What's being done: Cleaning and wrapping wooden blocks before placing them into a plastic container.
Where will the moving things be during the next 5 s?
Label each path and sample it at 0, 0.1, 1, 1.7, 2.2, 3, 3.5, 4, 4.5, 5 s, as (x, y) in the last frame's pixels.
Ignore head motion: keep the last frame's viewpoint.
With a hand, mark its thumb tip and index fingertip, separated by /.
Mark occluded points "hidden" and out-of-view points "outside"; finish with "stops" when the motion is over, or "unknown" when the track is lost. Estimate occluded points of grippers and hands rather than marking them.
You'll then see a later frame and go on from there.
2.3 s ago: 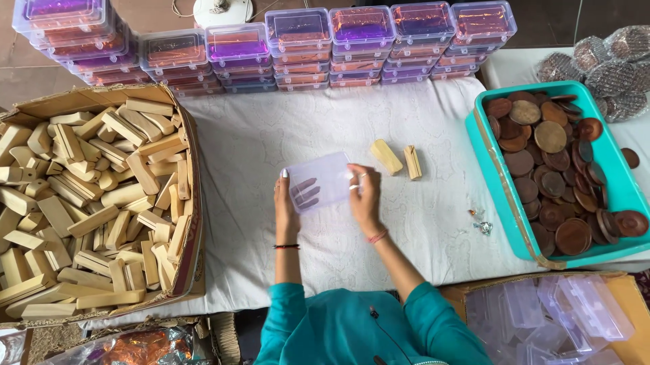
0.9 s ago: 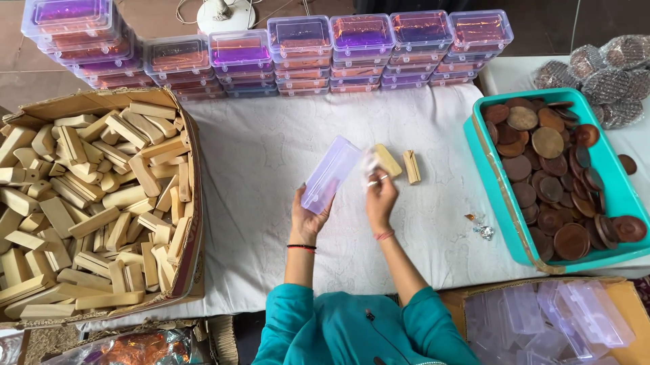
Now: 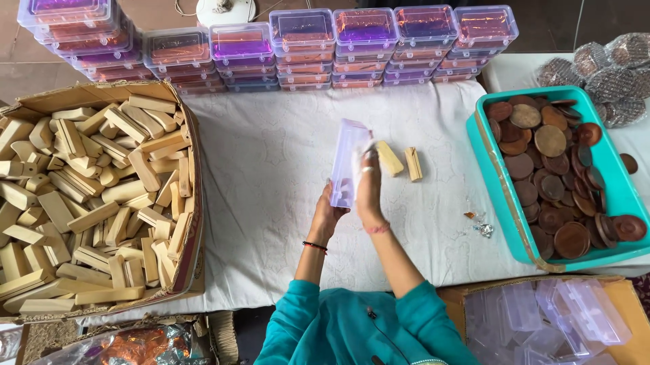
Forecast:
clear plastic hinged container: (349, 163) (353, 165) (341, 164) (332, 197) (333, 197) (351, 202) (326, 191) (331, 195) (341, 193) (333, 193)
white cleaning cloth: (362, 154) (377, 149) (352, 194) (367, 204) (369, 200) (345, 169) (329, 159) (350, 152) (353, 143) (349, 146)
left hand: (326, 183)/(343, 183) (328, 182)/(345, 186) (313, 180)/(325, 177) (303, 185)/(314, 185) (289, 174)/(315, 177) (320, 180)/(331, 179) (291, 175)/(308, 168) (292, 170)/(311, 164) (309, 172)/(323, 161) (303, 172)/(316, 162)
right hand: (366, 152)/(365, 135) (373, 149)/(370, 130) (364, 178)/(349, 170) (370, 203)/(362, 194) (367, 201)/(366, 194) (344, 193)/(351, 182) (337, 185)/(330, 171) (342, 173)/(343, 159) (359, 162)/(357, 149) (346, 168)/(345, 157)

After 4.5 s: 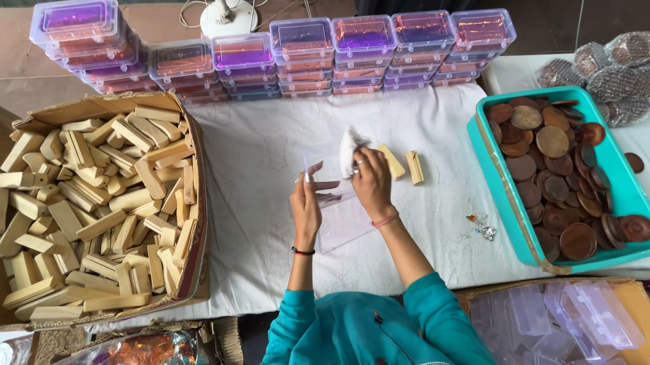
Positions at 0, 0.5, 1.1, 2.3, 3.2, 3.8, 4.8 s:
clear plastic hinged container: (340, 197) (333, 198) (310, 196) (310, 186) (311, 189) (273, 201) (254, 180)
white cleaning cloth: (351, 148) (348, 151) (344, 175) (333, 215) (322, 235) (376, 253) (380, 244)
left hand: (308, 177)/(322, 166) (303, 177)/(316, 167) (276, 178)/(290, 170) (279, 177)/(292, 169) (268, 184)/(284, 175) (230, 207)/(249, 199) (302, 220)/(299, 205)
right hand: (358, 166)/(356, 154) (346, 172)/(344, 161) (351, 192)/(348, 185) (334, 218)/(330, 202) (326, 239)/(317, 233) (383, 254)/(379, 247) (394, 239)/(392, 244)

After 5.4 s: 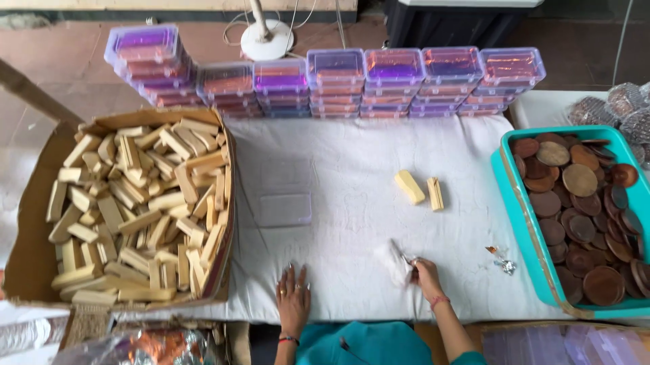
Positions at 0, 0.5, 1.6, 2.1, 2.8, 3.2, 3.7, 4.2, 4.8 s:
white cleaning cloth: (394, 262) (399, 256) hidden (411, 263) (401, 272) (396, 253) (373, 246) (374, 237) (375, 227)
orange and silver foil sheet: hidden hidden outside outside (314, 215) (360, 215) (354, 220) stops
left hand: (307, 288)/(303, 268) (303, 323)/(291, 307) outside outside (330, 234)/(331, 225) (371, 245)/(372, 232) (365, 258)/(362, 251) (350, 210)/(343, 207) (365, 222)/(358, 205)

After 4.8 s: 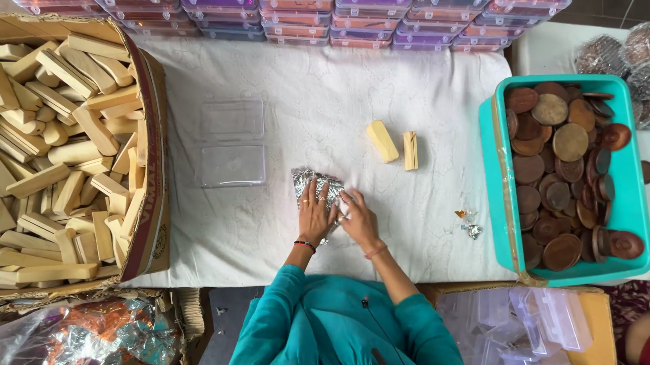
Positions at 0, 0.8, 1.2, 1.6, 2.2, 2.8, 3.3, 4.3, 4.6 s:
white cleaning cloth: (344, 208) (404, 188) (336, 183) (330, 182) (345, 188) (345, 203) (337, 190) (336, 195) hidden
grooved wooden block: (410, 150) (422, 150) (317, 180) (316, 181) (318, 183) (317, 185) stops
left hand: (333, 203)/(326, 183) (335, 205)/(330, 181) (335, 211)/(322, 195) (311, 191)/(308, 174) (313, 194)/(312, 181) (312, 193)/(312, 183) (310, 197)/(302, 175) (290, 204)/(279, 180) (307, 214)/(310, 180)
right hand: (337, 214)/(342, 193) (412, 162)/(416, 165) (332, 187)/(329, 172) (332, 188)/(325, 171) (330, 166)/(331, 152) (326, 192)/(324, 171) (332, 192)/(328, 181) (336, 197)/(327, 182) (338, 197)/(329, 183)

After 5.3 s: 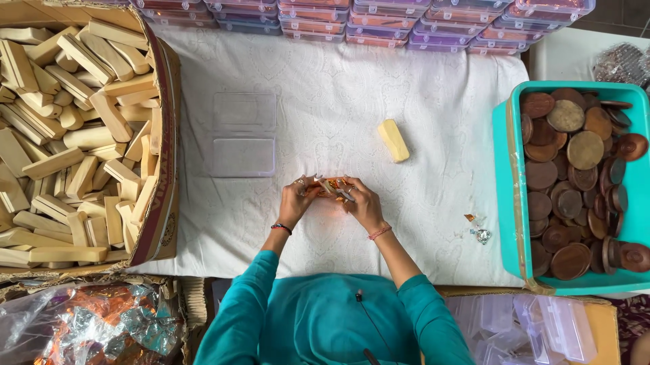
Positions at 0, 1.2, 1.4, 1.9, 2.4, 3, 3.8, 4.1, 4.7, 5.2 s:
clear plastic hinged container: (245, 135) (245, 135) (245, 135) (245, 135) (245, 135) (245, 135) (245, 141) (262, 148) (263, 147) (261, 140)
white cleaning cloth: hidden (350, 193) (350, 201) (351, 211) (344, 212) (343, 218) (345, 204) (275, 173) (271, 186) (268, 183)
grooved wooden block: (325, 188) (324, 190) (327, 190) (330, 191) (327, 191) (318, 196) (318, 181) (252, 168) (250, 180) (252, 170)
orange and silver foil sheet: (325, 189) (324, 179) (328, 179) (331, 185) (327, 189) (318, 196) (318, 181) (252, 168) (250, 180) (252, 170)
left hand: (318, 190)/(317, 182) (310, 183)/(292, 170) (311, 182)/(301, 174) (312, 186)/(318, 184) (315, 187)/(314, 182) (307, 185)/(307, 180) (263, 191)/(253, 174) (272, 203)/(244, 190) (263, 199)/(256, 188) (267, 225)/(260, 210)
right hand: (341, 200)/(339, 183) (337, 181)/(345, 190) (342, 182)/(345, 190) (343, 183)/(343, 185) (341, 188)/(338, 190) (334, 190)/(332, 188) (330, 188)/(329, 181) (264, 175)/(265, 166) (270, 189)/(264, 182) (275, 184)/(264, 174)

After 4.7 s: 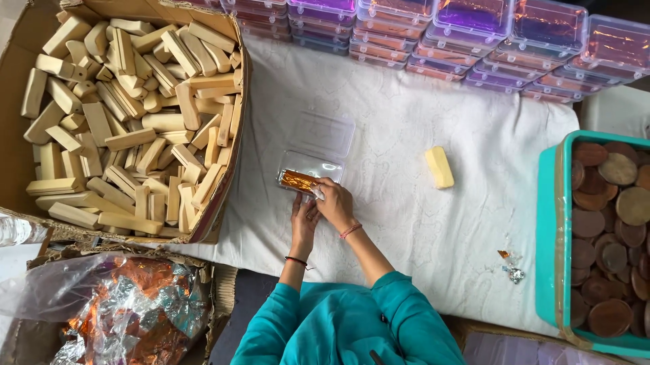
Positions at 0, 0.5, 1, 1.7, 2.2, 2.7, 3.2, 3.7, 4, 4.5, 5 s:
white cleaning cloth: (318, 192) (315, 188) (315, 176) (339, 246) (348, 238) (352, 237) (354, 237) (354, 239) (353, 240) (346, 246) (354, 261)
grooved wooden block: (301, 182) (303, 174) (301, 164) (311, 176) stops
orange and silver foil sheet: (301, 182) (303, 174) (301, 164) (311, 176) stops
purple and silver foil sheet: hidden hidden hidden hidden outside outside outside outside outside outside (166, 288)
left hand: (307, 203)/(300, 192) (307, 228)/(302, 213) (289, 273)/(292, 262) (285, 280)/(293, 274) (187, 357)/(182, 346) outside outside outside outside outside (206, 291)/(204, 288)
right hand: (317, 194)/(313, 187) (321, 190)/(313, 179) (320, 177)/(313, 169) (340, 246)/(337, 236) (343, 234)/(343, 228) (347, 233)/(347, 228) (350, 233)/(352, 228) (349, 236)/(351, 229) (349, 237)/(350, 231) (343, 244)/(343, 236) (338, 264)/(345, 249)

